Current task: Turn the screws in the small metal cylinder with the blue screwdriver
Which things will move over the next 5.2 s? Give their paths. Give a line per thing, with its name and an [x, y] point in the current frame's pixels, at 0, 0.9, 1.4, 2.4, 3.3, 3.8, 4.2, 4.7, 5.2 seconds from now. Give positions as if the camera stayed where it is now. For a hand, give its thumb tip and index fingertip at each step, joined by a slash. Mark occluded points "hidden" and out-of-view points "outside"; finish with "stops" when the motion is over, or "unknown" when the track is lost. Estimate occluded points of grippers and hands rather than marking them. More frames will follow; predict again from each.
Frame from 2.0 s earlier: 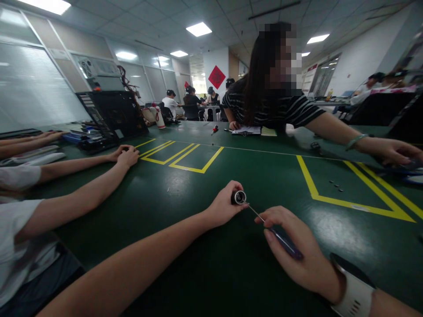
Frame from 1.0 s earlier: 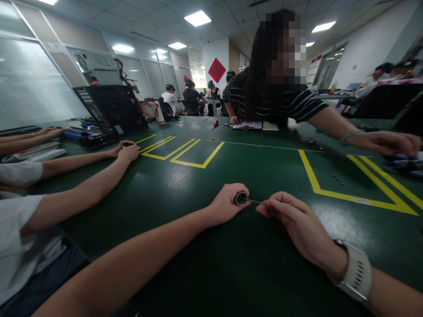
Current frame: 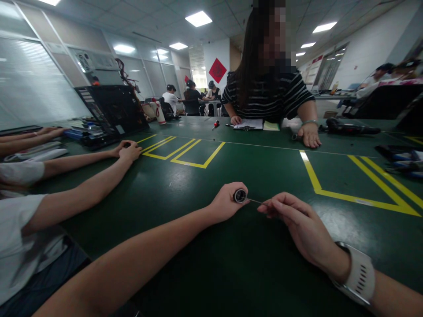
blue screwdriver: [266, 204] [266, 204] [266, 201] [278, 194] [263, 193] [271, 201] [265, 194] [272, 198] [269, 194]
small metal cylinder: [239, 195] [241, 198] [243, 197] [238, 183] [241, 194] stops
left hand: [249, 202]/[245, 199] [246, 202]/[245, 202] [246, 198]/[247, 201] [247, 192]/[245, 186] [250, 198]/[244, 198] [248, 197]/[244, 198] [250, 198]/[245, 199] stops
right hand: [273, 201]/[268, 207] [269, 201]/[264, 208] [270, 194]/[267, 200] [283, 184]/[281, 194] [264, 187]/[261, 199] [259, 196]/[258, 206] [266, 185]/[264, 196] [261, 191]/[259, 203] [267, 184]/[264, 193]

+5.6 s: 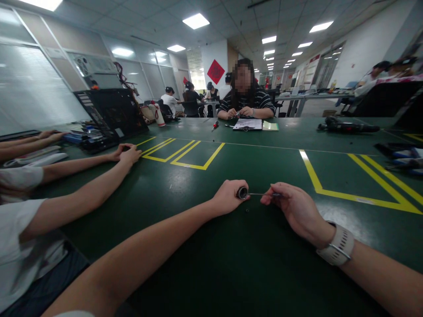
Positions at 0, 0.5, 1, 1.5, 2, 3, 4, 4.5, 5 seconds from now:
blue screwdriver: [272, 195] [274, 197] [278, 197] [266, 196] [266, 195] [270, 197] [277, 200] [275, 201] [281, 198]
right hand: [271, 185]/[269, 194] [273, 186]/[273, 194] [275, 185]/[275, 195] [269, 187]/[268, 196] [271, 186]/[269, 195] [272, 188]/[273, 197] [270, 191]/[272, 201] [269, 192]/[271, 203] [276, 189]/[276, 197]

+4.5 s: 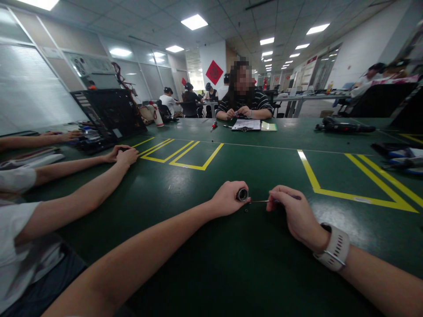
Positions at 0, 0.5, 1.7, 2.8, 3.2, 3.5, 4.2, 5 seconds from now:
blue screwdriver: [274, 201] [280, 198] [269, 209] [271, 208] [266, 194] [257, 206] [270, 195] [272, 197]
right hand: [268, 192]/[270, 203] [275, 188]/[275, 197] [259, 204]/[254, 209] [258, 202]/[258, 213] [268, 186]/[265, 198] [256, 212]/[254, 217] [269, 186]/[265, 194] [265, 192]/[265, 206]

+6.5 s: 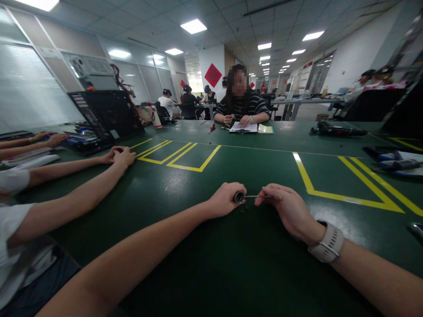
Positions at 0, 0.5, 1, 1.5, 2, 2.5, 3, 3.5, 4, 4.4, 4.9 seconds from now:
blue screwdriver: [266, 196] [261, 197] [264, 198] [264, 199] [265, 198] [266, 199] [269, 199] [272, 188] [264, 196] [260, 199] [260, 200]
small metal cylinder: [239, 196] [238, 195] [238, 195] [238, 196] [238, 196] [238, 196] [238, 195] [237, 198] [240, 205] [242, 211] [241, 212]
left hand: [246, 203]/[244, 199] [246, 203]/[243, 199] [247, 203]/[244, 199] [247, 203]/[243, 199] [246, 203]/[243, 199] [245, 203]/[243, 198] [245, 203]/[243, 198] [244, 207]/[242, 200] [252, 210]/[247, 209] [251, 203]/[251, 205] [251, 200]/[251, 203]
right hand: [263, 187]/[261, 197] [263, 188]/[260, 197] [262, 188]/[261, 196] [263, 188]/[260, 196] [264, 188]/[262, 196] [265, 189]/[263, 197] [268, 189]/[268, 198] [265, 184]/[263, 182] [253, 198]/[254, 194] [251, 199]/[250, 195] [249, 200]/[249, 198]

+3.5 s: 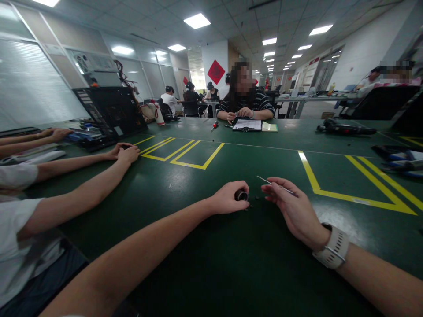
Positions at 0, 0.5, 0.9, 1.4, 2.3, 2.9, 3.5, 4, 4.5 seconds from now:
blue screwdriver: [278, 187] [270, 195] [266, 197] [265, 198] [238, 187] [231, 189] [269, 166] [304, 157] [318, 153]
small metal cylinder: [241, 195] [244, 203] [245, 209] [245, 210] [234, 202] [230, 188] hidden hidden hidden
left hand: [249, 205]/[247, 198] [257, 208]/[252, 207] [256, 201]/[255, 203] [256, 198]/[255, 201] [220, 164]/[224, 174] [221, 165]/[225, 174] [222, 165]/[227, 175] stops
right hand: [271, 182]/[269, 180] [258, 196]/[259, 192] [256, 197]/[255, 193] [254, 198]/[254, 196] [236, 218]/[234, 207] [235, 209]/[229, 210] [269, 182]/[267, 184] [303, 169]/[301, 171] [312, 166]/[310, 167]

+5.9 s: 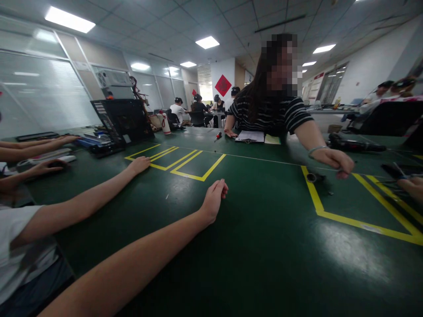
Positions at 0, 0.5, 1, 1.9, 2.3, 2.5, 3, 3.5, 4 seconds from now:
blue screwdriver: hidden hidden [316, 206] [282, 224] [260, 223] [273, 240] [258, 224] [262, 230] [258, 222]
small metal cylinder: hidden hidden [336, 187] [233, 198] [235, 213] [237, 212] [237, 213] [235, 211] [234, 210]
left hand: [223, 181]/[228, 191] [224, 181]/[228, 191] [240, 192]/[244, 198] [234, 186]/[241, 197] [249, 223]/[242, 217] [248, 221]/[242, 218] [249, 221]/[242, 219] [245, 216]/[240, 216] [247, 216]/[240, 214]

